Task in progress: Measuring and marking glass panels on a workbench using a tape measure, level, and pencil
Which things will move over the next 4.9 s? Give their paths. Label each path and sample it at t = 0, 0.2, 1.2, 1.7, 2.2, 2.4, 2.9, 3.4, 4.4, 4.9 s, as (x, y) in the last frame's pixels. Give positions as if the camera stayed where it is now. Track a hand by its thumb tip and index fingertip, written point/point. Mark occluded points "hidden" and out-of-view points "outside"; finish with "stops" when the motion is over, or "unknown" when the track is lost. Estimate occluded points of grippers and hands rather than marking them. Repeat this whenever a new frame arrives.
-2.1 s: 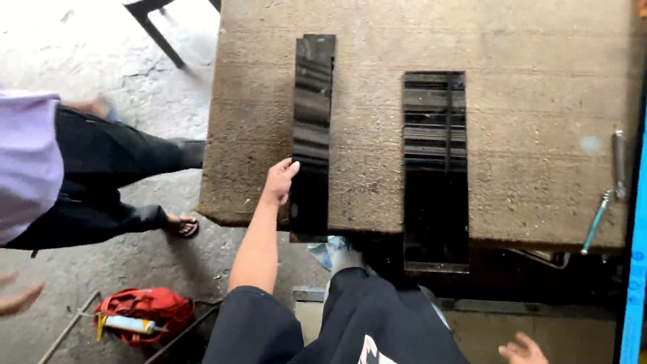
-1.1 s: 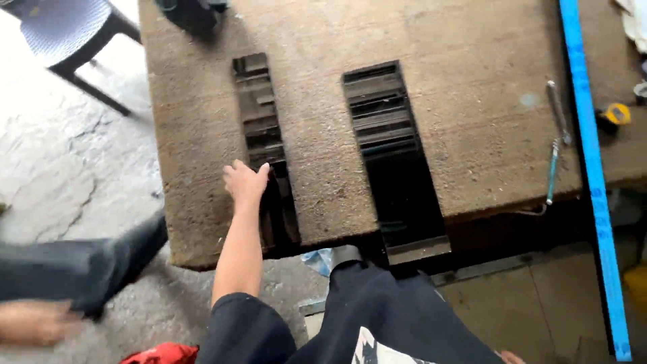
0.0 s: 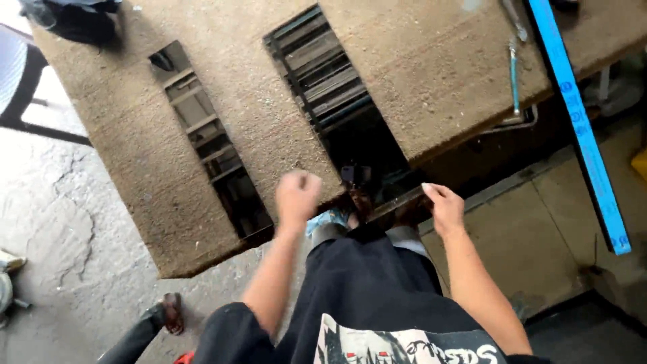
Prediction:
wide dark glass panel: (343, 114) (343, 114) (343, 114) (346, 113) (366, 112) (377, 86) (381, 61) (384, 67) stops
left hand: (320, 179)/(314, 178) (360, 203)/(353, 205) (435, 134)/(432, 122) (359, 195)/(348, 196) (394, 196)/(379, 185) (398, 179)/(383, 168) (397, 150)/(384, 141) (388, 197)/(380, 205) unknown
right hand: (424, 183)/(428, 182) (446, 187)/(456, 180) (471, 164)/(439, 127) (411, 175)/(410, 170) (438, 159)/(430, 151) (446, 148)/(438, 137) (446, 121)/(445, 114) (541, 112)/(548, 105) (511, 73)/(518, 55) (458, 144)/(460, 146)

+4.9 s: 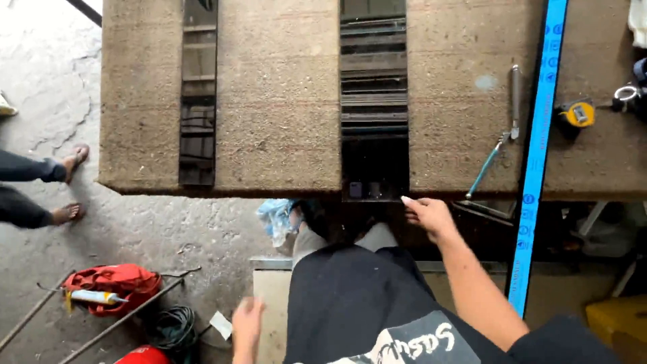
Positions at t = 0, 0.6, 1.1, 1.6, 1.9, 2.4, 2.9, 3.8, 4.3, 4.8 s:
wide dark glass panel: (374, 96) (349, 106) (314, 142) (330, 162) (363, 160) (374, 141) (379, 130) (378, 121) stops
yellow tape measure: (578, 115) (578, 115) (578, 115) (578, 115) (578, 115) (578, 115) (578, 115) (560, 114) (493, 167) (422, 242)
left hand: (268, 297)/(262, 298) (338, 202)/(338, 207) (275, 232)/(277, 234) (222, 163)/(217, 178) (291, 86)/(276, 88) (363, 32)/(345, 32) (368, 76)/(357, 85) (391, 216)/(382, 227) (447, 184)/(447, 171) (411, 226)/(401, 229)
right hand: (403, 197)/(409, 201) (358, 218)/(362, 217) (357, 87)/(359, 92) (385, 178)/(395, 165) (385, 198)/(386, 196) (351, 194)/(350, 192) (408, 226)/(401, 232) (555, 126)/(555, 95) (509, 170)/(507, 146) (420, 256)/(424, 204)

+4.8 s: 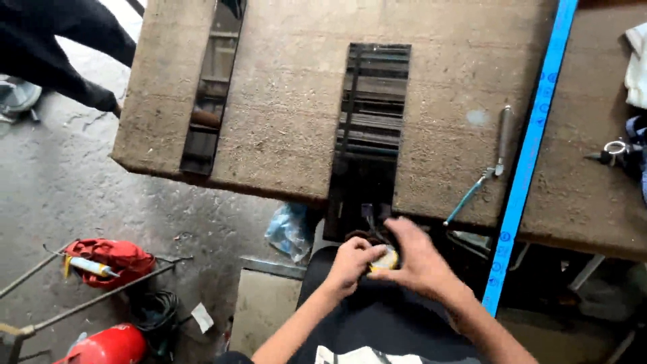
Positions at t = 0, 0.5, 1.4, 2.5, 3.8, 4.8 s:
yellow tape measure: (383, 260) (450, 139) (473, 81) (460, 85) stops
teal pen-shaped glass cutter: (468, 197) (468, 197) (468, 197) (468, 197) (460, 196) (452, 171)
left hand: (380, 244)/(371, 246) (339, 118)/(335, 116) (390, 88)/(381, 71) (393, 89)/(376, 69) (383, 90)/(368, 69) (375, 85)/(361, 68)
right hand: (375, 271)/(388, 223) (433, 139)/(444, 132) (457, 74)/(476, 74) (500, 165)/(509, 157) (480, 203)/(480, 194) (443, 155)/(448, 152)

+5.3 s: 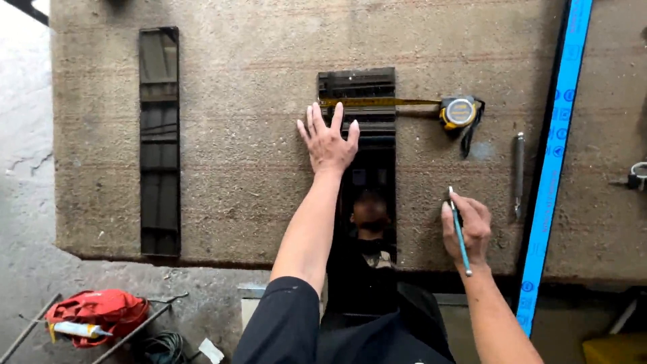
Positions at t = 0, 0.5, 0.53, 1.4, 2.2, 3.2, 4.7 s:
teal pen-shaped glass cutter: (459, 232) (450, 232) (450, 231) (394, 132) (394, 125) stops
right hand: (446, 205)/(452, 195) (440, 205)/(450, 193) (441, 204)/(450, 193) (370, 115)/(368, 106) (370, 109)/(367, 102) stops

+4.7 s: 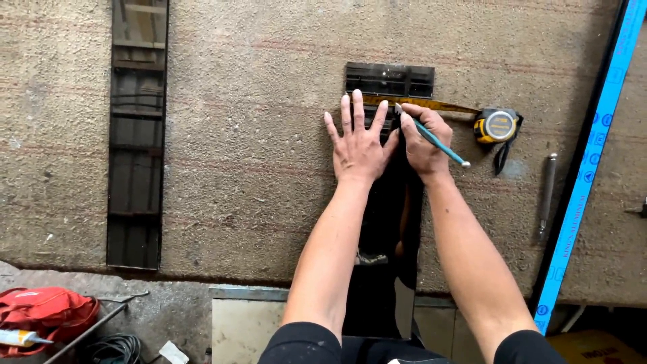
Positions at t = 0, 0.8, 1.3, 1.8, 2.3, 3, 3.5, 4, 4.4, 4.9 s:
teal pen-shaped glass cutter: (433, 138) (432, 137) (432, 138) (434, 138) (435, 138) (429, 138) (416, 129) (422, 123) (517, 135) (509, 137)
right hand: (405, 114)/(404, 104) (405, 115)/(405, 104) (405, 115)/(405, 105) (404, 114)/(404, 103) (405, 114)/(406, 103) (402, 114)/(401, 104) (401, 111)/(398, 107) (403, 108)/(399, 103) (497, 116)/(523, 102) (470, 128)/(522, 104)

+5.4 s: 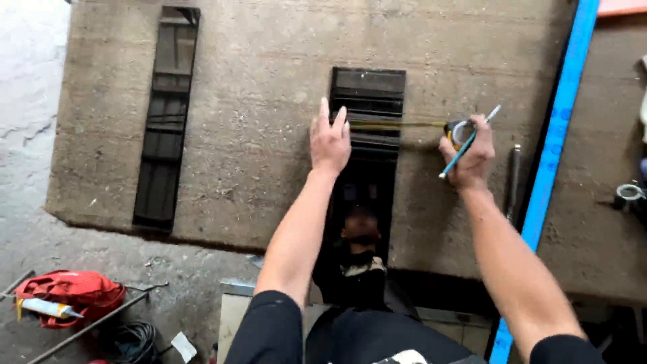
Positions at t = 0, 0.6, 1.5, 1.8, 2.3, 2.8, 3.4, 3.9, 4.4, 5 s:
yellow tape measure: (460, 133) (426, 254) (377, 290) (385, 286) (469, 251) (472, 261) (475, 266) stops
teal pen-shaped glass cutter: (467, 145) (431, 270) (385, 306) (394, 300) (476, 251) (472, 261) (444, 309) (426, 299) (392, 281) (392, 277)
left hand: (350, 125)/(344, 107) (328, 273)/(320, 266) (362, 288)/(360, 273) (376, 290)/(372, 269) (327, 222)/(322, 220) (336, 233)/(331, 227) (344, 233)/(335, 229) (346, 233)/(339, 229) stops
right hand: (443, 140)/(472, 119) (407, 261)/(435, 247) (359, 308)/(384, 280) (367, 306)/(384, 274) (446, 257)/(478, 239) (451, 264)/(479, 246) (426, 281)/(425, 279) (415, 274)/(418, 264) (370, 259)/(368, 249) (368, 254)/(367, 245)

